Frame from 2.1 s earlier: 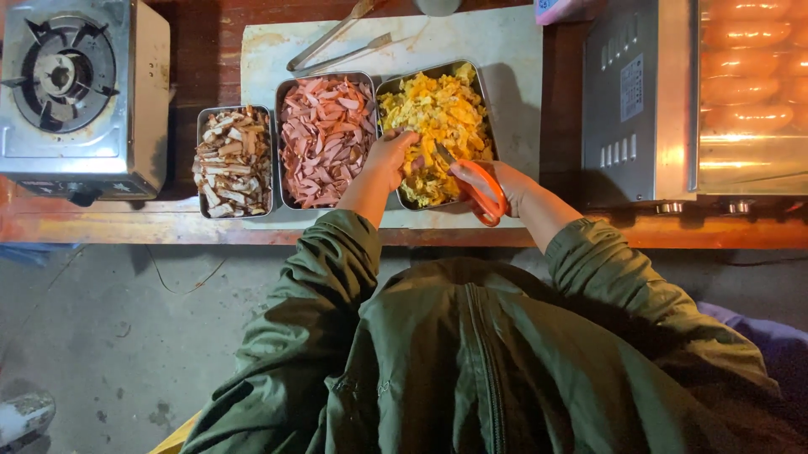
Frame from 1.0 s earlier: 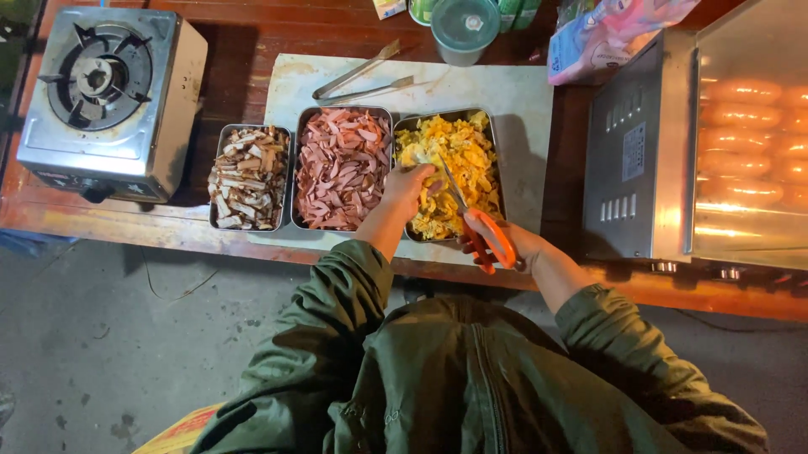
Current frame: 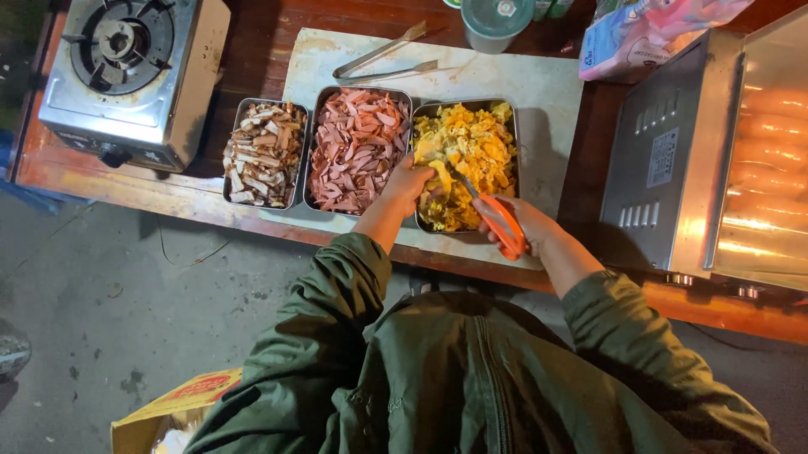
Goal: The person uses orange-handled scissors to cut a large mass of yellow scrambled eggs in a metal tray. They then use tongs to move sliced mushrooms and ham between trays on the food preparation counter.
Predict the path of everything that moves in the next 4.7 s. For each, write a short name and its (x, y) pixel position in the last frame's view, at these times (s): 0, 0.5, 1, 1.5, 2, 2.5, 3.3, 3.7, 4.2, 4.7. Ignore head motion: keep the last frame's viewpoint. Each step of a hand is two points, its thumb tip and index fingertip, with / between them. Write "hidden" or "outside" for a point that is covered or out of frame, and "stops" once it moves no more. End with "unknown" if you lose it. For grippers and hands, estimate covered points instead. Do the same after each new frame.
orange-handled scissors: (490, 214) (519, 225) (503, 222) (505, 217) (516, 232) (497, 221) (538, 222) (535, 217) (528, 232) (536, 237)
left hand: (435, 174)/(415, 157) (438, 139)/(445, 133) (455, 151)/(448, 141) (445, 159)/(443, 150) (448, 163)/(442, 152) (450, 166)/(442, 155) (469, 205)/(494, 172) (462, 166)/(476, 143) (478, 142)/(488, 135) (507, 114)/(496, 127)
right hand: (475, 204)/(476, 204) (513, 209)/(504, 226) (481, 212)/(479, 215) (495, 201)/(496, 212) (509, 223)/(507, 226) (482, 212)/(485, 210) (532, 205)/(527, 213) (527, 209)/(527, 206) (519, 233)/(520, 219) (525, 236)/(528, 226)

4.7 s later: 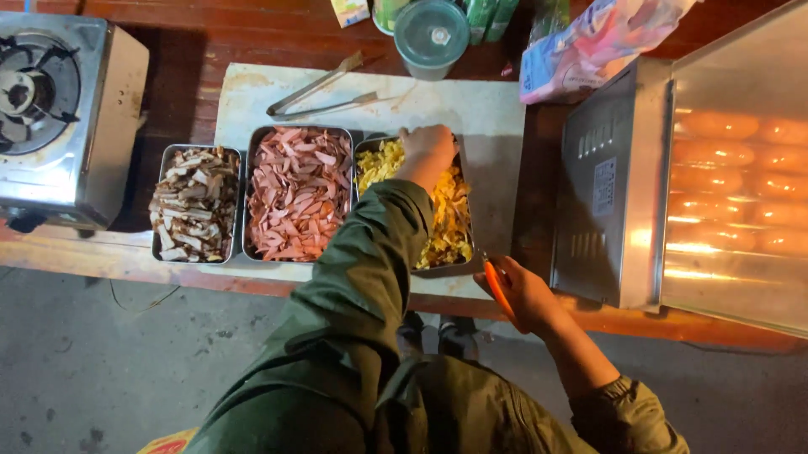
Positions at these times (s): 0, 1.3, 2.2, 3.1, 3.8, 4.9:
orange-handled scissors: (492, 277) (475, 269) (451, 261) (503, 267) (493, 279) (492, 265)
left hand: (455, 145)/(445, 159) (415, 206)/(409, 181) (405, 199)/(389, 185) (457, 231)/(467, 190) (444, 210)/(446, 187) (423, 204)/(414, 165)
right hand: (480, 278)/(484, 265) (483, 279)/(478, 255) (434, 258)/(437, 254) (496, 275)/(493, 272) (479, 277)/(481, 263) (473, 261)/(480, 253)

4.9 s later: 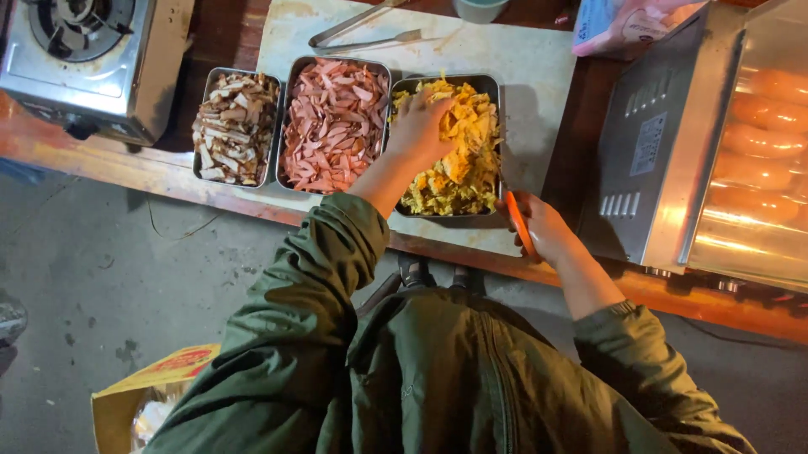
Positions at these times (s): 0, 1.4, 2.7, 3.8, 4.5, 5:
orange-handled scissors: (514, 212) (518, 238) (518, 240) (522, 238) (530, 247) (527, 247)
left hand: (453, 141)/(448, 100) (403, 207)/(390, 176) (399, 196)/(393, 168) (400, 189)/(397, 183) (442, 152)/(448, 123) (479, 187)/(472, 203)
right hand: (496, 205)/(503, 200) (506, 238)/(513, 219) (514, 242)/(518, 226) (510, 240)/(522, 225) (515, 245)/(527, 231) (508, 244)/(521, 233)

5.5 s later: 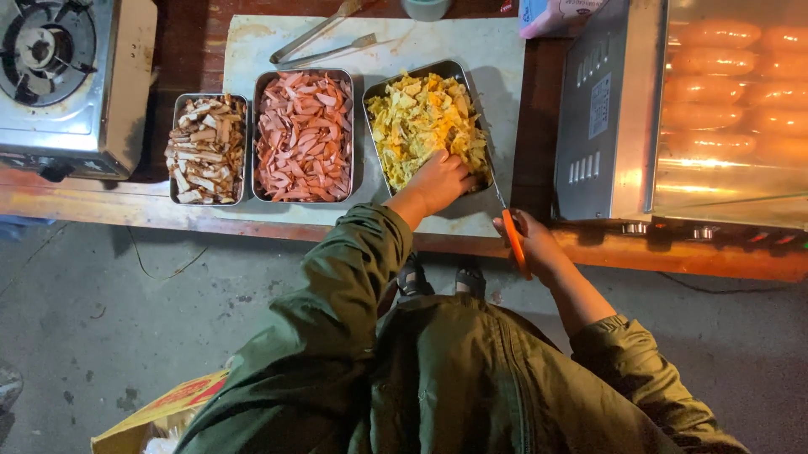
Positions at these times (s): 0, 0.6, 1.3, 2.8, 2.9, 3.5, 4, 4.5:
orange-handled scissors: (509, 224) (505, 218) (494, 220) (479, 227) (484, 231) (472, 202) (484, 219) (461, 199)
left hand: (464, 181)/(465, 182) (455, 171)/(469, 155) (424, 131)/(406, 109) (466, 163)/(480, 152) (464, 157)/(476, 147) (427, 133)/(407, 122) (420, 122)/(414, 127) (419, 139)/(413, 136)
right hand: (496, 226)/(501, 217) (490, 216)/(496, 212) (486, 215)/(485, 211) (477, 225)/(476, 208) (480, 251)/(480, 215) (466, 184)/(457, 192) (478, 206)/(468, 215) (458, 180)/(449, 193)

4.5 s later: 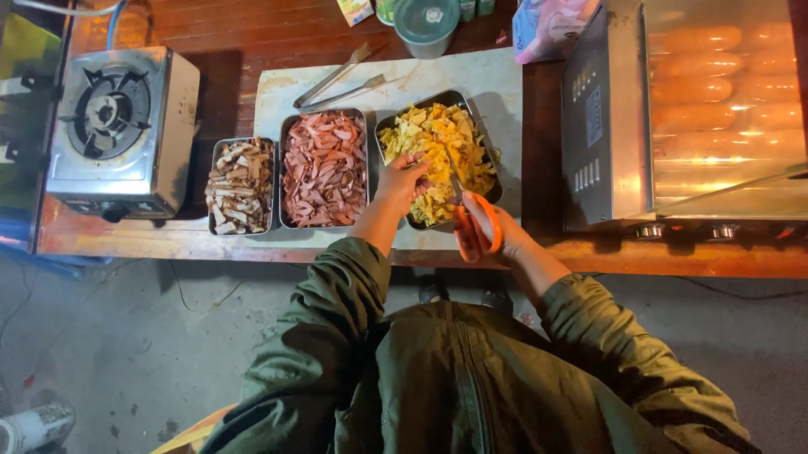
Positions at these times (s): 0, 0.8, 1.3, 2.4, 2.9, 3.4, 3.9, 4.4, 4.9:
orange-handled scissors: (468, 212) (466, 224) (496, 223) (484, 231) (467, 227) (456, 212) (465, 216) (500, 214) (472, 215)
left hand: (426, 160)/(421, 158) (430, 168)/(423, 167) (453, 158)/(454, 146) (417, 143)/(409, 131) (416, 144)/(397, 143) (429, 157)/(425, 150) (414, 153)/(412, 151) (397, 160)/(382, 147) (378, 183)/(377, 153)
right hand: (463, 193)/(458, 208) (453, 200)/(452, 210) (492, 210)/(480, 220) (479, 218)/(470, 231) (458, 218)/(451, 221) (447, 203)/(449, 201) (454, 203)/(451, 215) (483, 203)/(497, 202) (451, 217)/(470, 214)

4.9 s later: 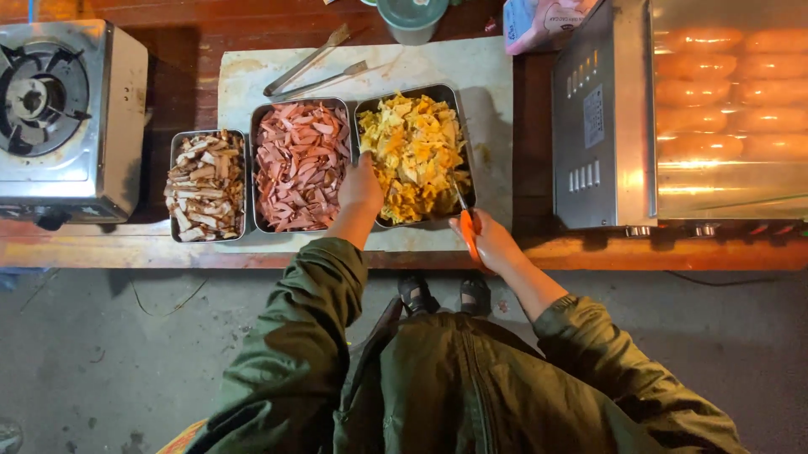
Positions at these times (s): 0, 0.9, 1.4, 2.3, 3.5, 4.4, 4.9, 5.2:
orange-handled scissors: (467, 221) (490, 248) (484, 225) (445, 180) (467, 217) (467, 216) (466, 210) (474, 214)
left hand: (366, 186)/(363, 153) (509, 159)/(513, 158) (405, 146)/(387, 115) (395, 170)/(391, 147) (389, 198)/(384, 185) (405, 197)/(364, 174) (394, 172)/(371, 163) (406, 172)/(380, 152)
right hand: (447, 224)/(463, 218) (485, 224)/(475, 227) (478, 227)/(479, 210) (445, 198)/(450, 163) (472, 234)/(469, 200) (466, 231)/(469, 197) (454, 215)/(464, 199) (465, 218)/(465, 202)

